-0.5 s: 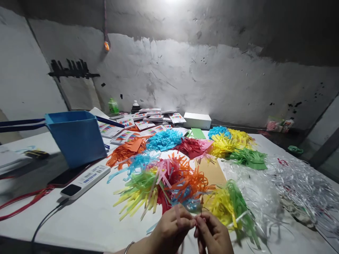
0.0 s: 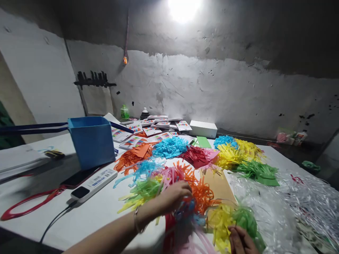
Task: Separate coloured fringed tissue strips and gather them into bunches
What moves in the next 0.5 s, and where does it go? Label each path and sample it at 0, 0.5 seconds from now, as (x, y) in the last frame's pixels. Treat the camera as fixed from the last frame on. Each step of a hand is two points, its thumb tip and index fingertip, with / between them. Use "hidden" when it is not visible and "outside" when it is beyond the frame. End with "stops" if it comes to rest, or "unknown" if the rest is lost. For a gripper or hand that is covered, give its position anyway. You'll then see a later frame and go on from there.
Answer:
red fringed tissue tassel: (169, 224) (168, 186)
left hand: (190, 202)/(193, 206) (173, 155)/(175, 153)

